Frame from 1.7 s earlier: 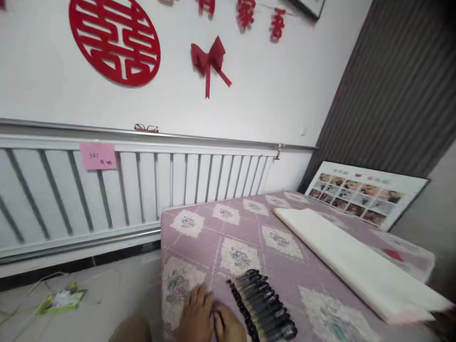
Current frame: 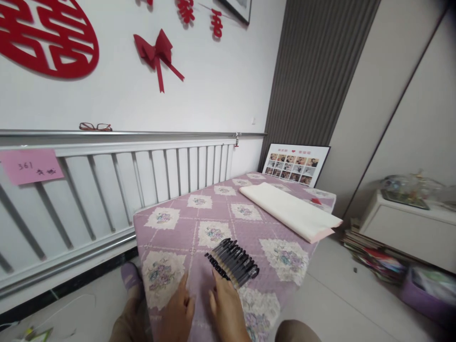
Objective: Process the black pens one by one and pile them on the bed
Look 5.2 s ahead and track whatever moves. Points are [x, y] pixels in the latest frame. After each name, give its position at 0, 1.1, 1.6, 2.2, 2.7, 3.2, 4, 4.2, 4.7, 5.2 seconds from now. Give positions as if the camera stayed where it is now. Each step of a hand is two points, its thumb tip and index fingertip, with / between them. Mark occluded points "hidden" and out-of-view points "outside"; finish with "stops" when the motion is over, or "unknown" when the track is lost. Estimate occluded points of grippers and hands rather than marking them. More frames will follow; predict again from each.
black gel pen: [218, 247] [216, 248] [214, 246] [187, 286] [182, 293] [193, 297] [195, 297] [185, 297] [184, 286] [186, 289]
clear pen cap with black clip: hidden hidden hidden hidden hidden hidden hidden [212, 288] [199, 286] [194, 283]
left hand: [189, 295]/[186, 274] [195, 314]/[202, 309] [194, 310]/[200, 303] [185, 289]/[186, 283] [175, 288]/[167, 275] [188, 300]/[195, 292] [190, 301]/[195, 299] [182, 300]/[187, 297] [180, 291]/[185, 286] [183, 293]/[188, 289]
right hand: [217, 291]/[212, 269] [220, 242]/[216, 245] [216, 240]/[213, 244] [190, 294]/[184, 288] [194, 301]/[189, 298] [199, 294]/[197, 290] [204, 287]/[204, 287] [209, 285]/[208, 284] [199, 289]/[197, 286] [199, 283]/[196, 282]

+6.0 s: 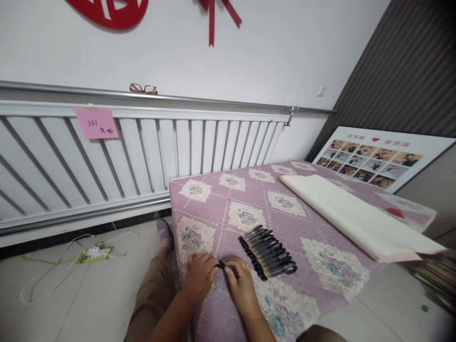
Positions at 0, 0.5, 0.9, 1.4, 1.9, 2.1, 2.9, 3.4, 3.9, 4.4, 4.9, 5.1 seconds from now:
black gel pen: [216, 265] [216, 266] [216, 267] [216, 266] [215, 267] [216, 267] [214, 262] [218, 253] [211, 257] [204, 244] stops
left hand: [215, 266]/[221, 266] [216, 266]/[222, 267] [215, 266]/[221, 267] [216, 267]/[222, 267] [216, 267]/[221, 267] [216, 268]/[221, 267] [213, 263]/[217, 262] [217, 255]/[219, 253] [233, 270]/[234, 260] [218, 246]/[218, 245] [215, 249]/[217, 237] [211, 255]/[215, 242]
right hand: [227, 266]/[225, 268] [228, 265]/[227, 273] [228, 268]/[227, 265] [228, 267]/[226, 270] [228, 266]/[228, 273] [229, 267]/[226, 270] [235, 263]/[234, 262] [231, 263]/[225, 258] [241, 262]/[239, 256] [241, 265]/[236, 260] [258, 272]/[254, 264] [279, 274]/[274, 262]

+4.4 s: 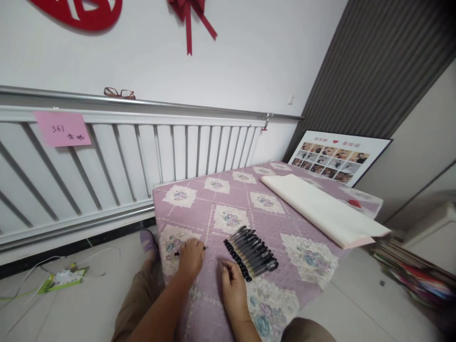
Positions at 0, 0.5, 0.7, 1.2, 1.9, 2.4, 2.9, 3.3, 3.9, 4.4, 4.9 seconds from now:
black gel pen: [263, 272] [263, 272] [261, 272] [257, 274] [209, 282] [209, 276] [209, 282] [208, 282] stops
left hand: [203, 251]/[203, 250] [200, 254]/[202, 242] [197, 261]/[200, 247] [198, 271]/[203, 258] [207, 286]/[210, 272] [198, 280]/[206, 276] [206, 285]/[209, 284] [205, 284]/[209, 282] stops
right hand: [225, 267]/[221, 263] [241, 272]/[237, 264] [261, 271]/[256, 260] [263, 275]/[256, 265] [221, 285]/[212, 277] [224, 275]/[225, 263] [219, 277]/[216, 276] [225, 274]/[221, 272] [223, 274]/[219, 269] [217, 277]/[219, 291] [216, 284]/[216, 277]

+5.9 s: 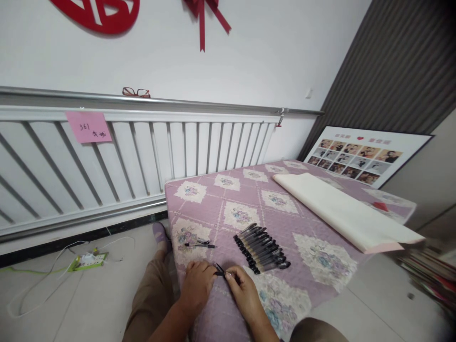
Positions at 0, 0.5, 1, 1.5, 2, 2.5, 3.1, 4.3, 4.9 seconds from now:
black gel pen: [215, 273] [213, 271] [211, 266] [204, 262] [198, 266] [203, 262] [197, 253] stops
clear pen cap with black clip: [220, 269] [220, 269] [223, 272] [212, 311] [211, 261] [208, 245] stops
left hand: [214, 273]/[218, 273] [211, 272]/[216, 271] [208, 268]/[213, 266] [204, 264]/[209, 261] [199, 269]/[204, 264] [201, 265]/[208, 261] [200, 252]/[203, 246] unknown
right hand: [227, 273]/[226, 277] [229, 272]/[226, 267] [224, 275]/[220, 269] [220, 313]/[213, 303] [217, 266]/[210, 259] [217, 246]/[211, 240] [227, 252]/[222, 250] [279, 268]/[285, 260] [280, 269]/[283, 263]

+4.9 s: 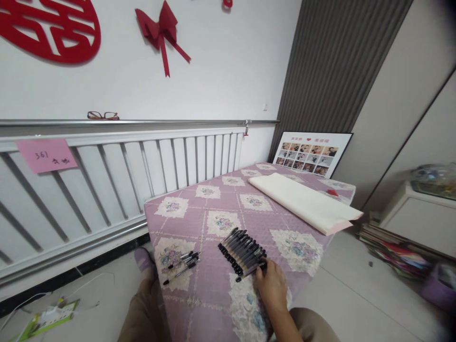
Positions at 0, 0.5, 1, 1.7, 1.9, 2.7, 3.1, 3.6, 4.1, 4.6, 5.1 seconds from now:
black gel pen: [251, 272] [247, 274] [235, 279] [214, 290] [209, 291] [203, 282] [196, 286] stops
clear pen cap with black clip: hidden hidden hidden hidden hidden hidden [216, 266] [197, 264] stops
right hand: [261, 266]/[263, 259] [262, 268]/[261, 262] [256, 278]/[250, 272] [228, 296]/[224, 291] [219, 293]/[214, 291] [213, 274]/[210, 276] [220, 266]/[217, 263] [203, 264]/[200, 260] [205, 271]/[205, 278] [204, 276]/[205, 284] [204, 280]/[204, 276]

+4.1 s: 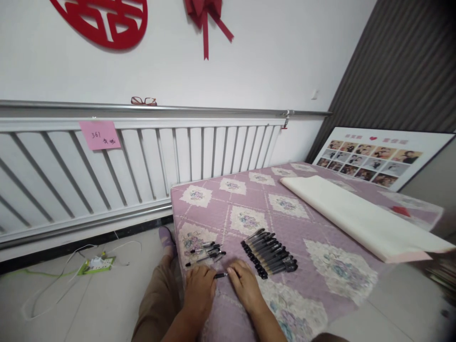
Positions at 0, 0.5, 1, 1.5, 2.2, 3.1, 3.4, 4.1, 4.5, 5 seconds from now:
black gel pen: [215, 276] [216, 277] [216, 277] [216, 276] [215, 276] [213, 275] [206, 278] [206, 277] stops
right hand: [229, 267]/[227, 274] [226, 272]/[227, 280] [227, 276]/[226, 271] [228, 278]/[226, 271] [227, 276]/[226, 269] [232, 269]/[230, 268] [228, 273]/[224, 273] [237, 263]/[235, 262] [228, 261]/[223, 257] [225, 270]/[218, 262]

